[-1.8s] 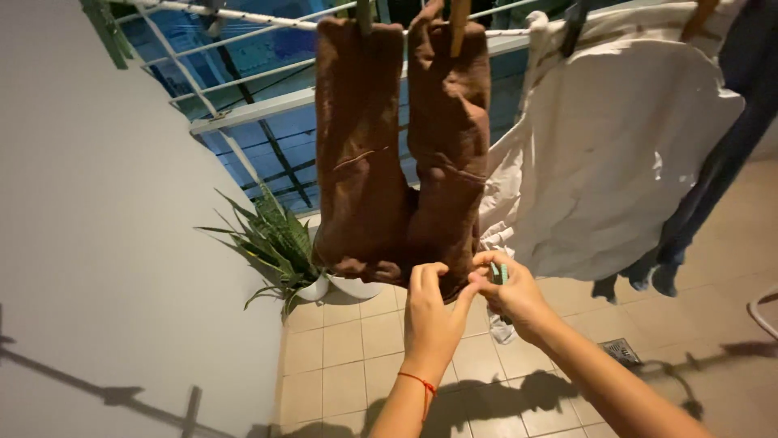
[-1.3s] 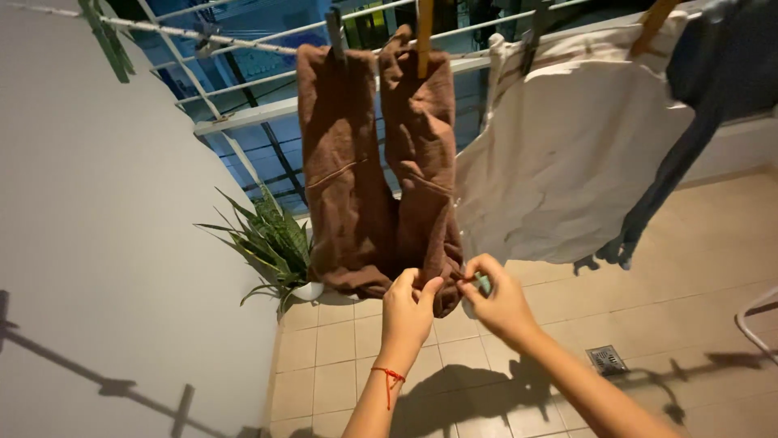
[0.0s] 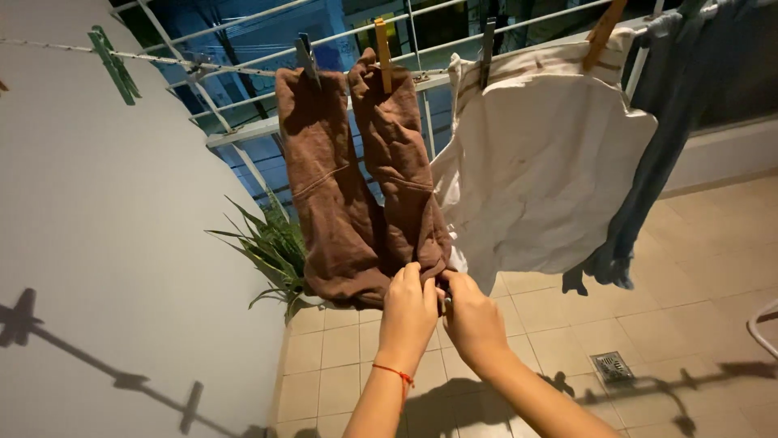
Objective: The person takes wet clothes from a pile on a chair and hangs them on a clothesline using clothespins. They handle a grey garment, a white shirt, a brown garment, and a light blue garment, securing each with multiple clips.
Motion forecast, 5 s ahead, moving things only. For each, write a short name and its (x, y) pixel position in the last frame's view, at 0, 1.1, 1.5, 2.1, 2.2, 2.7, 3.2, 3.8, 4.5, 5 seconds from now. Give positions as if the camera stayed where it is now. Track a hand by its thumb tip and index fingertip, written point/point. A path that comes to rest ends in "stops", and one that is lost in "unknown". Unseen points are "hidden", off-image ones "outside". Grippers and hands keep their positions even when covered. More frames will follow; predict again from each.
brown pants: (368, 201) (365, 194) (372, 196) (391, 206) (392, 206) (390, 188) (384, 172) hidden hidden hidden
mint green clothespin: (446, 301) (446, 284) (470, 285) (496, 310) (495, 310) (523, 272) (682, 330) outside outside outside
left hand: (430, 283)/(425, 281) (400, 272)/(402, 271) (401, 270)/(379, 267) (337, 253)/(328, 279) (336, 257)/(323, 284) (341, 272)/(324, 285) (577, 267)/(582, 263) outside outside outside
right hand: (442, 296)/(443, 278) (436, 290)/(433, 294) (456, 297)/(460, 294) (494, 270)/(494, 269) (495, 271)/(497, 270) (507, 268)/(500, 274) (644, 288)/(635, 292) outside outside outside

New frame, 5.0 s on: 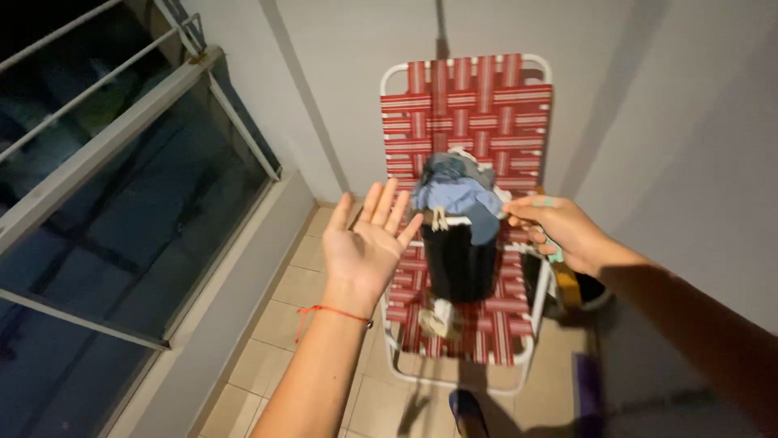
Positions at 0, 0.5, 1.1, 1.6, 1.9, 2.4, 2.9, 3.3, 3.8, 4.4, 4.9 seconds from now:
mint green clothespin: (551, 237) hidden hidden (446, 87) (421, 83) (357, 59) (322, 160) (297, 232) (337, 394) (268, 402) (310, 400)
grey ribbed garment: (455, 167) (455, 167) (442, 152) (413, 58) (358, 33) (159, 348) outside outside outside outside outside
left hand: (346, 197)/(380, 186) (381, 164)/(396, 163) (393, 177)/(408, 178) (406, 134)/(398, 138) (410, 156)/(376, 126) (208, 228)/(175, 273) outside outside/(108, 419) outside outside outside
right hand: (513, 209)/(507, 209) (484, 199)/(487, 203) (473, 167)/(472, 166) (427, 85)/(420, 63) (384, 82)/(388, 71) (338, 107)/(368, 103) (299, 118)/(329, 116) (289, 276)/(309, 266) (276, 393)/(269, 380) (287, 435)/outside outside/(301, 430)

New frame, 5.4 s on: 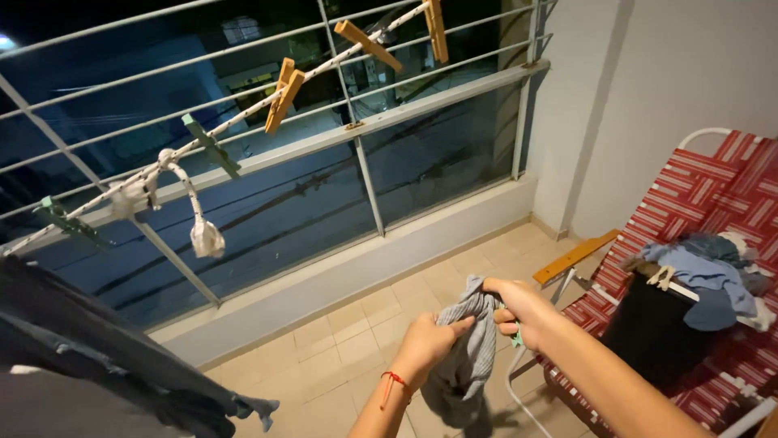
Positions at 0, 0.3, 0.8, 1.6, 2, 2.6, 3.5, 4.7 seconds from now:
mint green clothespin: (517, 338) (521, 350) (496, 297) (536, 373) (516, 348) (524, 333) (521, 285) (703, 392)
grey ribbed garment: (467, 353) (454, 359) (471, 338) (472, 353) (462, 358) (465, 329) (455, 338) (568, 353)
left hand: (473, 320)/(462, 328) (445, 316)/(445, 335) (448, 302)/(457, 302) (453, 321)/(457, 317) (470, 322)/(466, 305) (447, 289)/(451, 289) (425, 290)/(435, 277) (550, 345)/(548, 358)
right hand: (484, 285)/(491, 291) (477, 304)/(488, 308) (477, 294)/(488, 299) (486, 328)/(486, 328) (481, 297)/(477, 296) (485, 290)/(479, 284) (478, 298)/(481, 276) (688, 345)/(699, 358)

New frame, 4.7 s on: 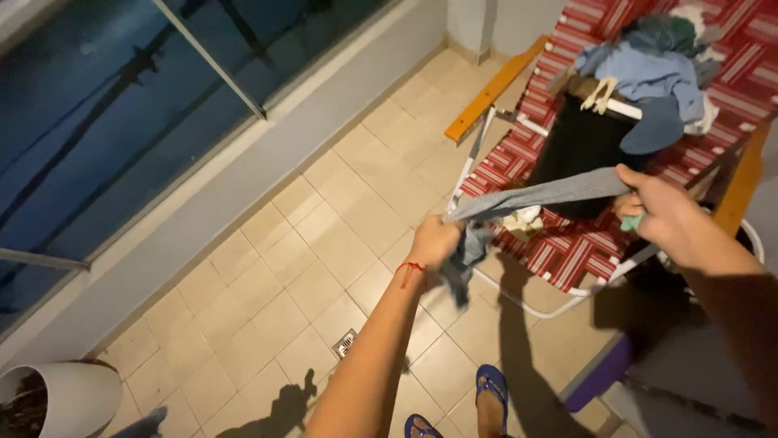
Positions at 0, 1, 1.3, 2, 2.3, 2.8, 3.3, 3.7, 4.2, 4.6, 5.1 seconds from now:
grey ribbed garment: (486, 225) (492, 236) (488, 248) (456, 227) (352, 273) (229, 334) outside outside outside outside outside
left hand: (463, 228)/(464, 242) (503, 247)/(487, 224) (493, 255)/(476, 232) (371, 195)/(406, 195) (296, 207)/(351, 212) (123, 355)/(164, 301) outside outside outside unknown
right hand: (615, 172)/(627, 184) (547, 279)/(546, 275) (536, 243)/(536, 234) (512, 180)/(495, 197) (419, 241)/(419, 230) (288, 194)/(283, 200) outside outside outside unknown

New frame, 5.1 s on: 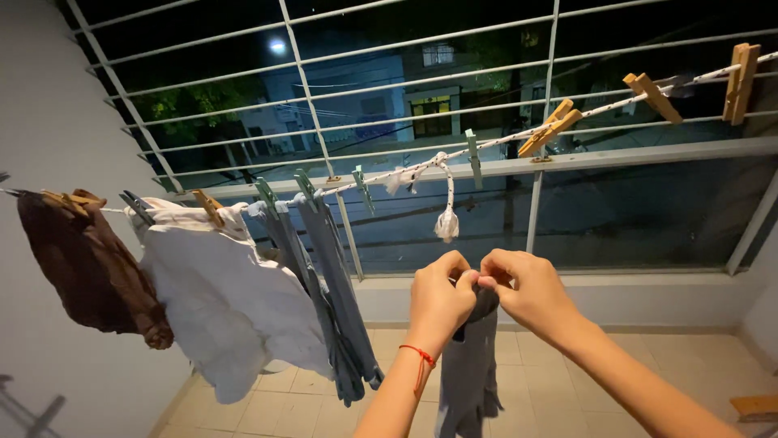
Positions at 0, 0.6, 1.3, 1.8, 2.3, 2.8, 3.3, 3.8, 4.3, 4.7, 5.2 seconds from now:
grey ribbed garment: (469, 363) (478, 332) (430, 285) (447, 258) (402, 268) (422, 247) (415, 264) (428, 254) (422, 267) (421, 268) (427, 263)
left hand: (460, 271)/(462, 276) (385, 234)/(390, 239) (386, 172)/(401, 157) (386, 181)/(393, 180) (410, 163)/(409, 149) (425, 132)/(429, 132) (435, 189)/(442, 176) (445, 186)/(455, 173) (449, 187)/(457, 180) (430, 183)/(428, 178) (455, 163)/(453, 168)
right hand: (484, 279)/(487, 278) (526, 244)/(531, 242) (435, 151)/(438, 144) (406, 157)/(408, 149) (418, 146)/(415, 127) (473, 185)/(464, 175) (460, 183)/(450, 177) (469, 177)/(464, 170) (469, 178)/(453, 152) (464, 208)/(462, 191) (458, 172)/(458, 164)

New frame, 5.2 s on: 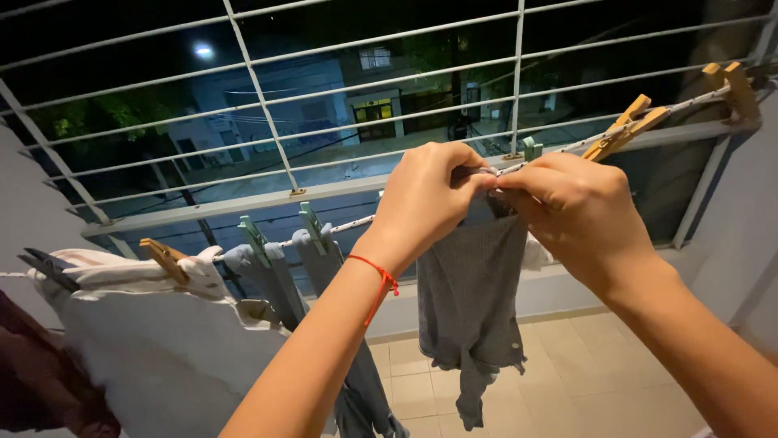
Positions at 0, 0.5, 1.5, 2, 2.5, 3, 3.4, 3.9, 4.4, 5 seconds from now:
grey ribbed garment: (470, 298) (465, 292) (455, 287) (453, 284) (454, 295) (451, 297) (455, 301) (424, 305) (429, 296) (425, 281)
green clothespin: (376, 209) (376, 209) (376, 209) (376, 209) (376, 209) (376, 209) (376, 209) (376, 219) (362, 209) (473, 188)
left hand: (489, 179)/(484, 184) (487, 188)/(485, 188) (457, 177)/(459, 170) (456, 178)/(460, 173) (466, 186)/(466, 177) (467, 199)/(463, 187) (457, 220)/(464, 218) (408, 262)/(399, 249) (385, 270)/(369, 252) (433, 231)/(420, 241)
right hand: (500, 190)/(496, 180) (513, 197)/(489, 190) (484, 180)/(480, 163) (490, 177)/(472, 166) (480, 179)/(473, 171) (480, 191)/(475, 185) (469, 197)/(466, 190) (370, 208)/(375, 194) (353, 224)/(341, 197) (454, 163)/(454, 170)

